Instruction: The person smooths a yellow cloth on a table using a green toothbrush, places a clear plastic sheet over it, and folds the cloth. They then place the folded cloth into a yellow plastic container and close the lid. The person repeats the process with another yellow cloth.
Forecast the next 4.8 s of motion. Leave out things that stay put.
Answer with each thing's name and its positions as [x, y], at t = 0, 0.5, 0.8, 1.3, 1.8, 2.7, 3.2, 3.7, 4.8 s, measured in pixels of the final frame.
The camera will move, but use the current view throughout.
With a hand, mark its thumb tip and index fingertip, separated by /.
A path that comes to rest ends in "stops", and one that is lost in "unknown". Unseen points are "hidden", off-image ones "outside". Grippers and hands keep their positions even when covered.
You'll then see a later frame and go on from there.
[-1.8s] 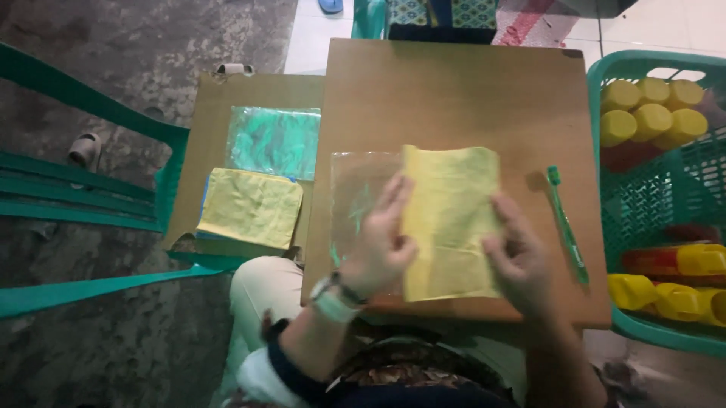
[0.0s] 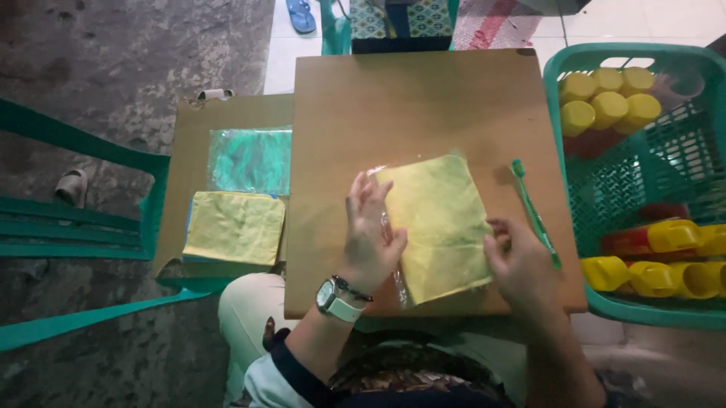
clear plastic sheet: [394, 255] [396, 260] [398, 260] [398, 256] [382, 175] stops
green toothbrush: [534, 213] [534, 213] [534, 213] [534, 213] [528, 201] [506, 199] [449, 244] [435, 270] [451, 297]
left hand: [402, 232]/[390, 183] [385, 184]/[374, 166] [389, 183]/[385, 178] [385, 186]/[395, 180] [419, 238]/[398, 188] [420, 261]/[390, 182] [435, 270]/[399, 201] [436, 277]/[398, 201] [434, 286]/[397, 200]

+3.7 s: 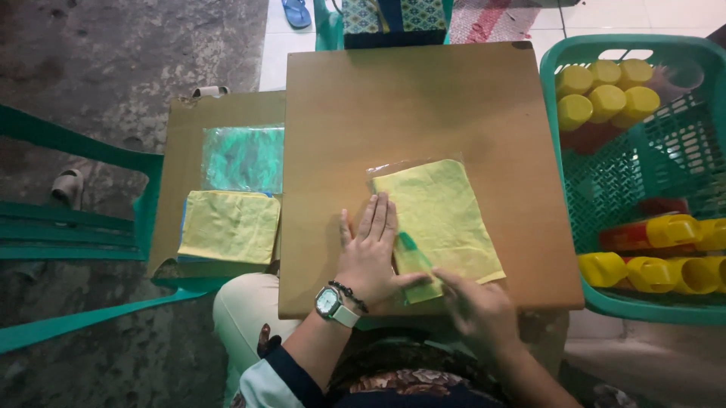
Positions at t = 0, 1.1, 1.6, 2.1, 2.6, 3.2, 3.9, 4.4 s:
clear plastic sheet: [375, 173] [375, 173] [375, 173] [379, 217] [378, 217] [383, 229] stops
green toothbrush: [431, 270] [447, 297] [538, 251] [517, 212] [516, 219] stops
left hand: [432, 277]/[392, 201] [431, 286]/[391, 200] [435, 290]/[393, 201] [419, 324]/[416, 294] [423, 285]/[414, 285] [408, 290]/[408, 296] [397, 271]/[397, 259] [406, 298]/[405, 278]
right hand: [442, 293]/[435, 274] [469, 333]/[456, 303] [540, 268]/[542, 251] [516, 233]/[526, 213] [452, 295]/[454, 257] [484, 294]/[473, 284] [473, 285]/[474, 269] [463, 304]/[464, 288]

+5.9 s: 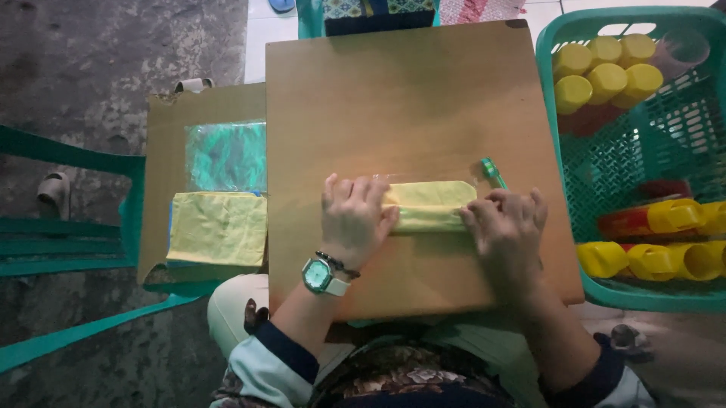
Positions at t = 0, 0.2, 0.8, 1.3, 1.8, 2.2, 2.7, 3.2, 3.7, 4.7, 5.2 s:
green toothbrush: [499, 182] [499, 182] [499, 182] [499, 182] [515, 209] [498, 203] [429, 237] [493, 195] [501, 205] stops
yellow and red plastic container: [585, 258] [585, 258] [585, 258] [585, 258] [585, 258] [585, 258] [585, 258] [585, 258] [608, 243] [678, 196] [395, 238]
yellow plastic lid: [611, 260] [611, 260] [611, 260] [611, 260] [611, 260] [611, 260] [611, 260] [611, 260] [640, 258] outside [455, 243]
left hand: [393, 210]/[386, 188] [394, 222]/[400, 213] [397, 209]/[422, 177] [419, 213]/[417, 175] [419, 233]/[413, 193] [418, 234]/[394, 187] [420, 233]/[400, 187] [424, 237]/[403, 184] [482, 268]/[481, 214] [559, 268]/[615, 208] [415, 251]/[402, 218]
right hand: [461, 211]/[475, 206] [455, 230]/[467, 212] [436, 223]/[438, 182] [432, 220]/[432, 181] [510, 213]/[545, 190] [505, 233]/[506, 204] [445, 264]/[437, 244] [499, 215]/[500, 191] [557, 245]/[604, 217] [680, 246]/outside [464, 243]/[444, 223]

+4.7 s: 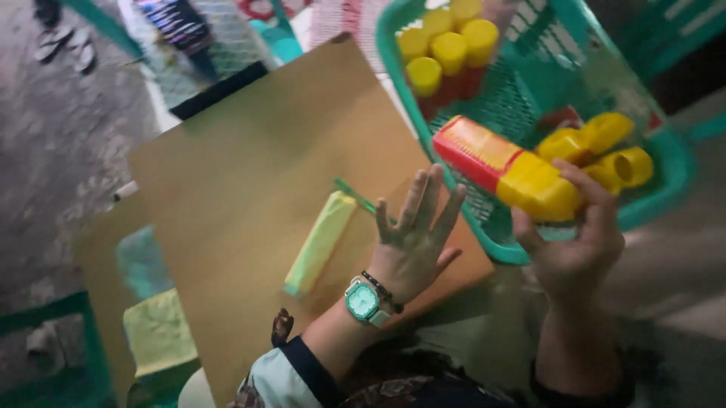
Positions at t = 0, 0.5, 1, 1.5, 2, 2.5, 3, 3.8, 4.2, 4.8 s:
yellow cloth: [320, 244] [320, 244] [320, 244] [334, 224] [337, 225] [333, 231] [317, 237] [206, 281] [186, 273] [225, 249]
yellow and red plastic container: [493, 162] [281, 296] [240, 343] [249, 331] [263, 330] [257, 325] [275, 291] [208, 301] [190, 294] [225, 270]
yellow plastic lid: [557, 197] [332, 279] [261, 205] [240, 200] [240, 200] [240, 200] [240, 200] [240, 200] [239, 200] [284, 214]
left hand: [462, 249]/[461, 187] [294, 305]/[277, 276] [259, 366]/[223, 333] [264, 347]/[236, 310] [282, 341]/[249, 310] [279, 336]/[240, 304] [293, 304]/[253, 276] [239, 297]/[181, 285] [223, 290]/[164, 287] [249, 274]/[208, 267]
right hand: [521, 203]/[569, 173] [335, 279]/[324, 261] [279, 238]/[268, 213] [282, 281]/[291, 275] [287, 275]/[290, 273] [284, 278]/[288, 281] [291, 246]/[299, 204] [303, 251]/[298, 196] [273, 221]/[227, 171] [274, 230]/[277, 193]

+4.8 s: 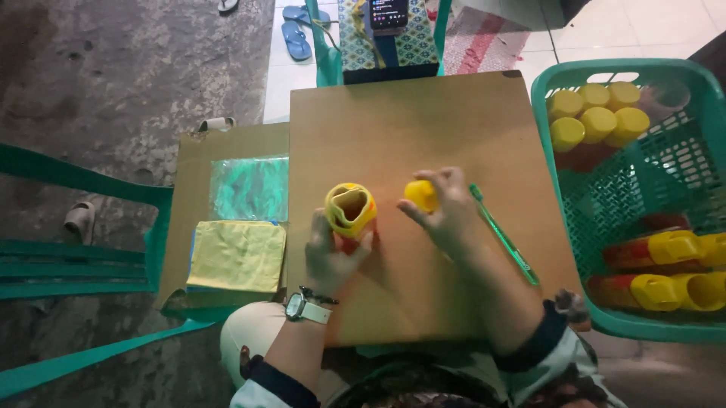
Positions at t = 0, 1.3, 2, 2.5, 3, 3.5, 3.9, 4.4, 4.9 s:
yellow cloth: [351, 204] [411, 197] hidden hidden hidden hidden hidden hidden hidden
yellow and red plastic container: [352, 221] [409, 214] [416, 232] hidden hidden hidden hidden [425, 253] [420, 246]
yellow plastic lid: [422, 196] [460, 183] [424, 209] [427, 215] [430, 219] [430, 227] [432, 226] stops
left hand: [373, 233]/[343, 212] [404, 235]/[370, 178] [388, 227]/[393, 177] [390, 234]/[396, 188] [393, 231]/[401, 188] [403, 236]/[404, 191] [412, 240]/[399, 199] [451, 267]/[419, 215] [422, 248]/[420, 209]
right hand: [401, 206]/[416, 176] [489, 182]/[484, 175] [399, 233]/[419, 193] [402, 244]/[415, 207] [404, 246]/[419, 211] [399, 255]/[412, 220] [403, 257]/[416, 221] [442, 272]/[420, 219] [425, 253]/[418, 215]

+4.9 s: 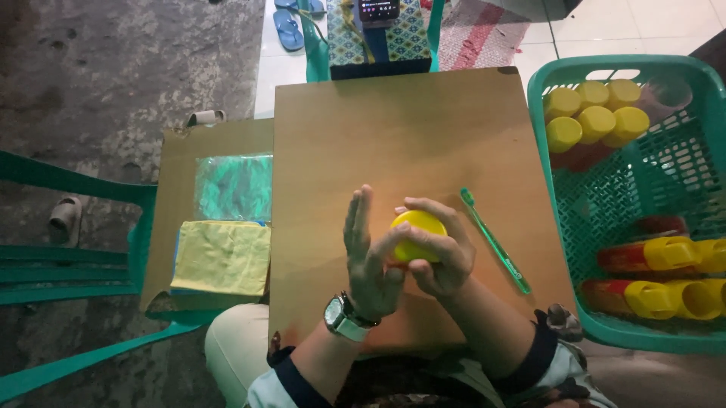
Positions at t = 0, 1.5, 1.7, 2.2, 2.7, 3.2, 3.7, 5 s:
yellow and red plastic container: [406, 262] [564, 179] [563, 176] [571, 184] stops
yellow plastic lid: [417, 236] [581, 161] [578, 159] [570, 164] stops
yellow cloth: [221, 257] [221, 257] [221, 257] [221, 257] [221, 257] [221, 257] [227, 256] [376, 270]
left hand: [408, 264]/[406, 222] [407, 213]/[399, 191] [406, 213]/[399, 192] [405, 214]/[393, 192] [324, 246]/[312, 218] [207, 285]/[211, 283] [208, 288]/[194, 282] [347, 273]/[322, 260]
right hand: [410, 271]/[404, 229] [564, 165]/[600, 151] [561, 163]/[597, 148] [558, 158]/[618, 129] [340, 318]/[328, 267] [284, 340]/[262, 307] [274, 342]/[259, 308] [401, 285]/[386, 281]

